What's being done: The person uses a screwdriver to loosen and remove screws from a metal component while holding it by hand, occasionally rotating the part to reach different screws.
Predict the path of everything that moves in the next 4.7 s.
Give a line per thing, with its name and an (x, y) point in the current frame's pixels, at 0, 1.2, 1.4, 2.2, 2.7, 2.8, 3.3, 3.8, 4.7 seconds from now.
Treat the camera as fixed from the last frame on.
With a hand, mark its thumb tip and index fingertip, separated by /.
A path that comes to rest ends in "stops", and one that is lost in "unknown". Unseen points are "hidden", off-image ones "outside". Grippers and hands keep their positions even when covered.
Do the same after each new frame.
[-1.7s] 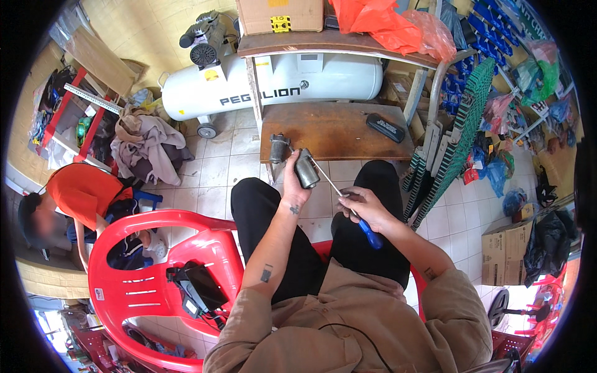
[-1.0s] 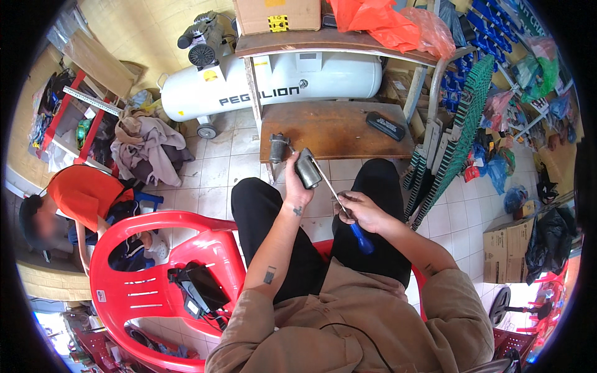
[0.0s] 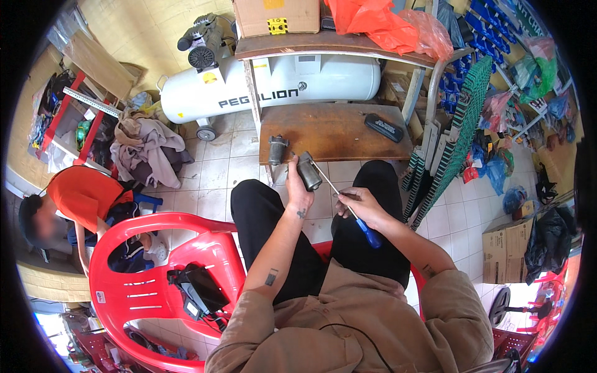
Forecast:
silver cylindrical starter motor: (309, 173) (297, 169) stops
blue-handled screwdriver: (353, 211) (353, 197) (353, 198) (353, 199) (351, 202) (352, 203) (352, 206) stops
left hand: (294, 157)/(302, 158) (278, 155)/(292, 152) (281, 159)/(294, 155) (277, 155)/(295, 151) (277, 156)/(295, 152) (277, 156)/(295, 152) (279, 156)/(297, 152) stops
right hand: (340, 197)/(336, 197) (351, 199)/(342, 186) (351, 199)/(343, 187) (350, 199)/(342, 186) (346, 203)/(346, 194) (347, 202)/(347, 195) (343, 205)/(343, 195) (342, 205)/(338, 201) (344, 200)/(338, 195)

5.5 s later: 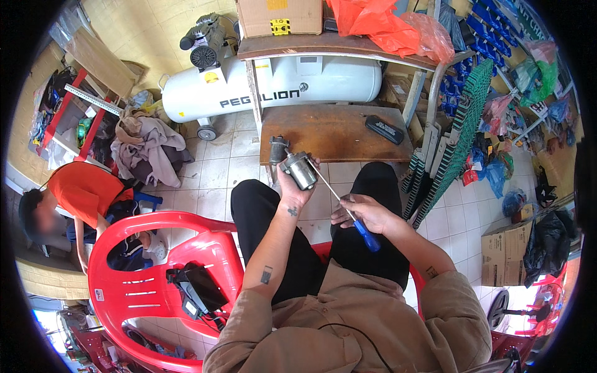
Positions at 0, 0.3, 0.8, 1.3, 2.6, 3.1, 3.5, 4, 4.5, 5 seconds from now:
silver cylindrical starter motor: (299, 171) (299, 171) (301, 171) (298, 170) (304, 171) (304, 169) (303, 170) (302, 164) (308, 140) (308, 141)
blue-handled screwdriver: (350, 213) (348, 212) (349, 212) (351, 208) (352, 208) (353, 209) (355, 213) (351, 195) (346, 186) (348, 191)
left hand: (282, 157)/(304, 154) (283, 157)/(304, 154) (285, 157)/(304, 154) (281, 157)/(300, 153) (287, 157)/(308, 155) (290, 155)/(311, 151) (289, 154)/(310, 151) (309, 164)/(304, 157) (311, 151)/(296, 129) (310, 160)/(298, 144)
right hand: (343, 201)/(338, 205) (343, 199)/(339, 204) (342, 201)/(338, 205) (344, 200)/(338, 197) (344, 201)/(342, 194) (345, 198)/(336, 196) (348, 197)/(344, 198) (353, 182)/(343, 181) (344, 186)/(339, 178) (345, 187)/(341, 180)

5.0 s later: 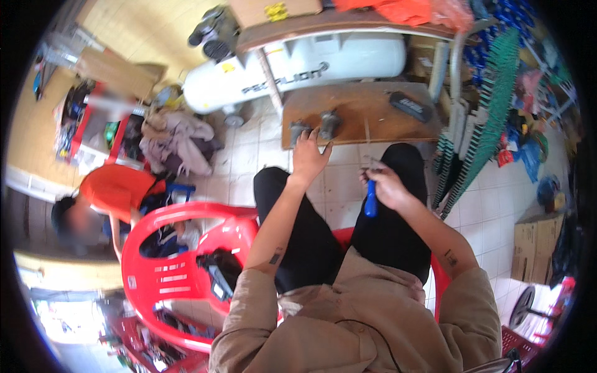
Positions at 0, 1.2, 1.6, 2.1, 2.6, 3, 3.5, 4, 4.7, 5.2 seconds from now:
black smartphone: (229, 268) (226, 266) (225, 265) (215, 255) (206, 216) (216, 208) (219, 211) (229, 265) hidden hidden
left hand: (330, 143)/(316, 127) (243, 266)/(209, 262) (243, 263)/(210, 262) (229, 257)/(193, 240) (224, 215)/(172, 188) (232, 205)/(180, 177) (236, 212)/(186, 182) (245, 271)/(211, 252) (263, 164)/(254, 151) (305, 138)/(280, 115)
right hand: (368, 171)/(364, 163) (371, 173)/(367, 163) (365, 176)/(361, 166) (365, 176)/(360, 168) (363, 177)/(360, 166) (363, 177)/(360, 165) (364, 177)/(361, 165) (368, 169)/(366, 160) (373, 168)/(362, 171) (374, 158)/(363, 166)

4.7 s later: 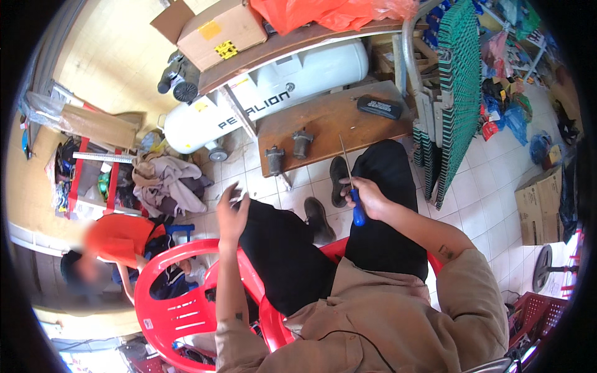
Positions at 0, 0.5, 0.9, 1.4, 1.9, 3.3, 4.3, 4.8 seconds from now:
dark cylindrical starter motor: (274, 159) (276, 155) (259, 158) (261, 152) (266, 152) (267, 156) (276, 154) (286, 155)
blue-handled screwdriver: (353, 186) (352, 175) (311, 153) (311, 165) (316, 169) (306, 183) (324, 160) (332, 165)
left hand: (247, 196)/(237, 184) (285, 161)/(257, 145) (245, 148)/(257, 148) (242, 149)/(258, 142) (246, 146)/(264, 140) (248, 147)/(266, 146) (262, 149)/(267, 148) (274, 150)/(279, 148)
right hand: (352, 178)/(343, 183) (349, 168)/(341, 178) (305, 148)/(309, 161) (311, 168)/(316, 172) (312, 168)/(315, 176) (304, 177)/(297, 189) (324, 157)/(328, 161) (322, 166)/(331, 165)

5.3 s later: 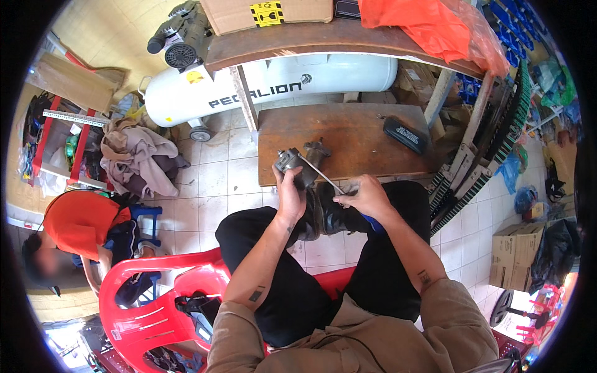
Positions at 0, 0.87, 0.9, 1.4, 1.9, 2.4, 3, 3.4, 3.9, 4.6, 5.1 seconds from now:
dark cylindrical starter motor: (296, 168) (298, 169) (298, 169) (298, 170) (297, 170) (296, 169) (297, 170) (287, 166) (287, 168) (286, 169) (281, 169)
blue-handled screwdriver: (345, 196) (350, 200) (350, 200) (349, 212) (346, 215) (344, 208) (347, 215) (342, 204) (340, 215) (337, 207) (332, 209)
left hand: (297, 169)/(287, 159) (309, 169)/(291, 160) (311, 170)/(292, 160) (314, 171)/(295, 162) (310, 170)/(295, 161) (305, 171)/(292, 162) (307, 174)/(293, 162) (295, 167)/(283, 159) (292, 166)/(284, 159) (287, 166)/(281, 158) (279, 165)/(277, 158)
right hand: (339, 193)/(344, 196) (336, 195)/(338, 195) (336, 194)/(338, 196) (343, 208)/(344, 208) (332, 187)/(325, 204) (332, 190)/(324, 197) (340, 207)/(328, 204) (329, 200)/(324, 193) (328, 192)/(320, 202) (326, 198)/(323, 208) (322, 200)/(319, 210)

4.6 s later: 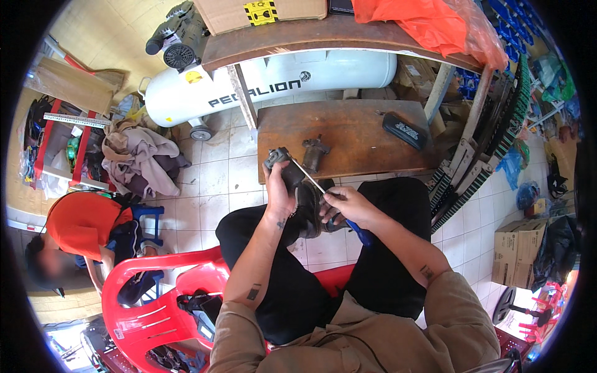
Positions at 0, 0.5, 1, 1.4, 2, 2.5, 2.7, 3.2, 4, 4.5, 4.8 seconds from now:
dark cylindrical starter motor: (285, 167) (280, 167) (278, 168) (286, 173) (314, 178) stops
blue-handled screwdriver: (336, 204) (331, 206) (334, 200) (350, 180) (345, 172) (345, 171) (345, 174) (345, 171) (345, 173) (351, 173) (350, 174)
left hand: (285, 163)/(279, 156) (278, 163)/(276, 156) (282, 156)/(274, 152) (293, 163)/(286, 160) (314, 174)/(308, 166) (316, 173)/(308, 164) (315, 173)/(307, 163) (309, 173)/(307, 163) (303, 173)/(306, 163) stops
right hand: (325, 195)/(322, 205) (321, 197)/(318, 207) (319, 196)/(319, 199) (327, 181)/(329, 180) (324, 169)/(325, 172) (325, 169)/(328, 169) (324, 168)/(324, 170) (326, 171)/(330, 174) stops

